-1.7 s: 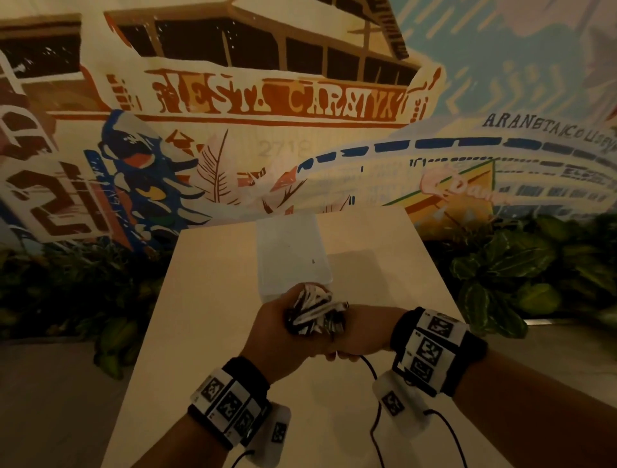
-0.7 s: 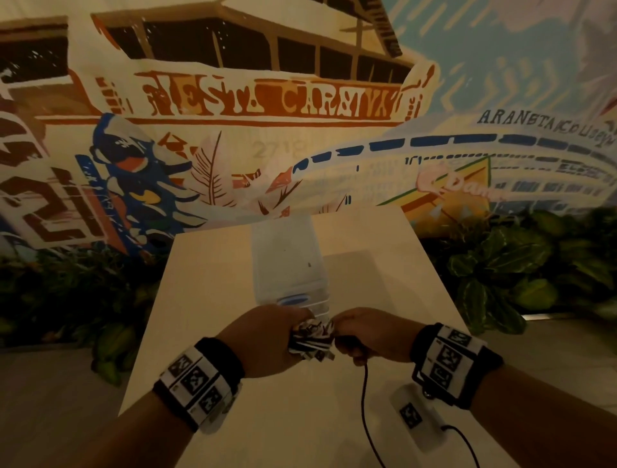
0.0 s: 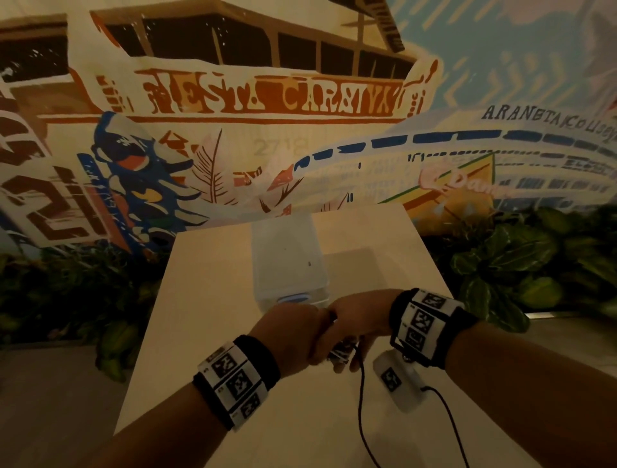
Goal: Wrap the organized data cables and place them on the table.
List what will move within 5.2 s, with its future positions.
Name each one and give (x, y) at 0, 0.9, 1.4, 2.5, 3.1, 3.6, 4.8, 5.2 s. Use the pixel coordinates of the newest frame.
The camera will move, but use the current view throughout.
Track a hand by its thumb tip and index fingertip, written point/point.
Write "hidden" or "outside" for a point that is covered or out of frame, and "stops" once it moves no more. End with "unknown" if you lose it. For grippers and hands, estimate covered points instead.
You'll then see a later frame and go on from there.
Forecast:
coiled bundle of black and white cables: (340, 351) (316, 320) (299, 314) (320, 338) (329, 349) (322, 350) (302, 313) (310, 301)
left hand: (328, 333)/(333, 331) (305, 347)/(286, 261) (331, 324)/(341, 309) (325, 356)/(320, 325) (330, 344)/(327, 337) (321, 343)/(319, 339) (335, 335)/(343, 310) (336, 323)/(336, 294)
right hand: (314, 360)/(312, 356) (327, 347)/(322, 339) (309, 354)/(284, 345) (331, 331)/(329, 356) (310, 377)/(315, 371) (320, 370)/(331, 371) (310, 346)/(300, 327) (323, 359)/(334, 363)

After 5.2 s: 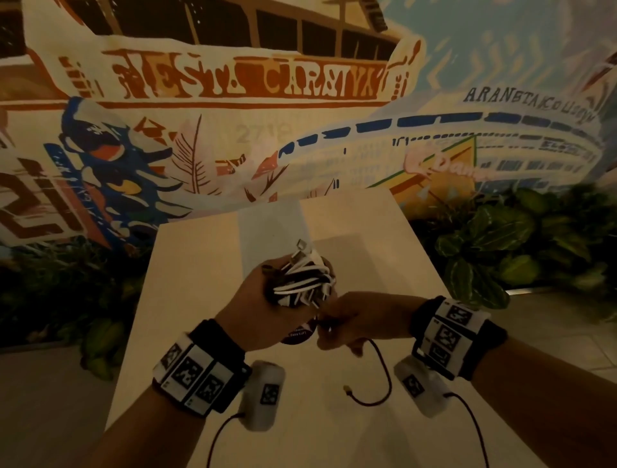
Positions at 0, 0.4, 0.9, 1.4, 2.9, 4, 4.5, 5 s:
coiled bundle of black and white cables: (303, 284) (324, 316) (331, 327) (317, 318) (297, 291) (318, 323) (315, 308) (311, 303)
left hand: (331, 304)/(329, 274) (318, 323)/(320, 306) (321, 329)/(314, 329) (325, 338)/(330, 270) (311, 308)/(313, 296) (322, 334)/(318, 317) (323, 322)/(313, 325) (325, 320)/(317, 322)
right hand: (318, 341)/(329, 345) (336, 260)/(326, 332) (313, 356)/(326, 348) (315, 347)/(322, 345) (333, 315)/(341, 335) (328, 323)/(330, 334) (337, 286)/(343, 320) (333, 290)/(326, 286)

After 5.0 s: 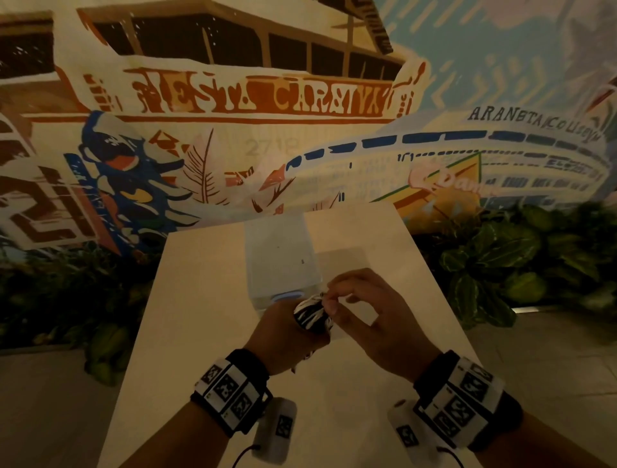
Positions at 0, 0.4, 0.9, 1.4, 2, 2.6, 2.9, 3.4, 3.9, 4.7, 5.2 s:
coiled bundle of black and white cables: (311, 315) (315, 304) (312, 307) (311, 323) (297, 320) (303, 307) (318, 307) (332, 301) (327, 311) (305, 313) (294, 316)
left hand: (325, 332)/(318, 334) (339, 318)/(334, 314) (330, 326)/(332, 311) (324, 330)/(325, 319) (319, 323)/(317, 320) (320, 319)/(317, 296) (339, 315)/(331, 304) (343, 327)/(324, 272) (334, 321)/(337, 295) (311, 309)/(315, 284) (305, 313)/(305, 288)
right hand: (333, 303)/(326, 299) (318, 311)/(330, 296) (324, 311)/(327, 266) (312, 341)/(310, 291) (327, 303)/(317, 300) (327, 308)/(333, 279) (308, 311)/(303, 290) (333, 294)/(315, 296) (334, 301)/(310, 303) (319, 298)/(306, 311) (321, 302)/(311, 286)

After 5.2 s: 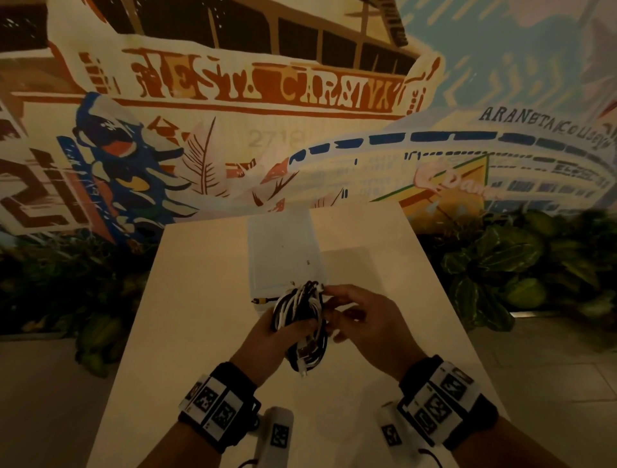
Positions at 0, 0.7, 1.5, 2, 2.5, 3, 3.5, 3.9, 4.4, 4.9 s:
coiled bundle of black and white cables: (301, 323) (277, 270) (283, 261) (285, 261) (299, 303) (316, 337) (311, 335) (298, 338) stops
clear plastic drawer with blue handle: hidden (295, 323) (294, 321) (296, 348) (282, 351) stops
left hand: (314, 320)/(312, 292) (275, 287)/(284, 260) (277, 274)/(284, 250) (279, 275)/(284, 249) (285, 315)/(292, 286) (324, 360)/(316, 325) (319, 362)/(309, 311) (291, 355)/(291, 321) (302, 356)/(302, 323) (296, 358)/(291, 326)
right hand: (330, 309)/(320, 291) (328, 331)/(320, 331) (303, 325)/(298, 322) (311, 375)/(304, 366) (342, 325)/(325, 336) (309, 323)/(313, 319) (312, 335)/(313, 320) (302, 329)/(303, 313) (312, 338)/(313, 339) (296, 362)/(304, 337)

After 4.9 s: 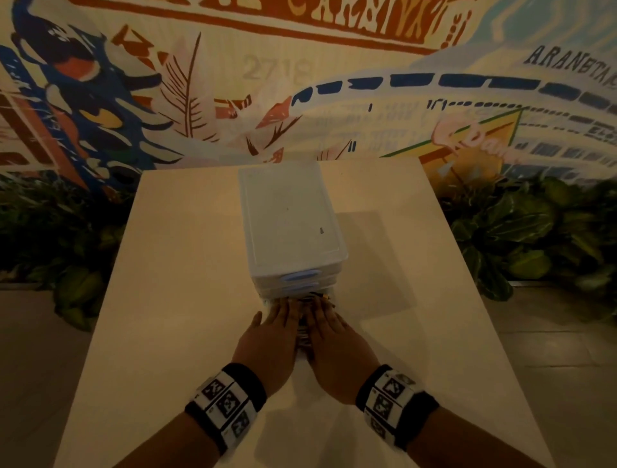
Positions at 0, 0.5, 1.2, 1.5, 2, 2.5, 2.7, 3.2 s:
clear plastic drawer with blue handle: (302, 361) (302, 361) (302, 361) (302, 361) (302, 361) (300, 342) (294, 329) (294, 303)
left hand: (302, 338)/(295, 301) (306, 338)/(309, 323) (259, 239)/(244, 209) (260, 238)/(244, 207) (261, 237)/(238, 212) (265, 233)/(249, 209) stops
right hand: (301, 342)/(309, 311) (297, 344)/(307, 299) (292, 349)/(291, 315) (309, 335)/(289, 302) (337, 351)/(336, 357) (319, 347)/(308, 339) (314, 331)/(303, 325) (309, 300)/(303, 291)

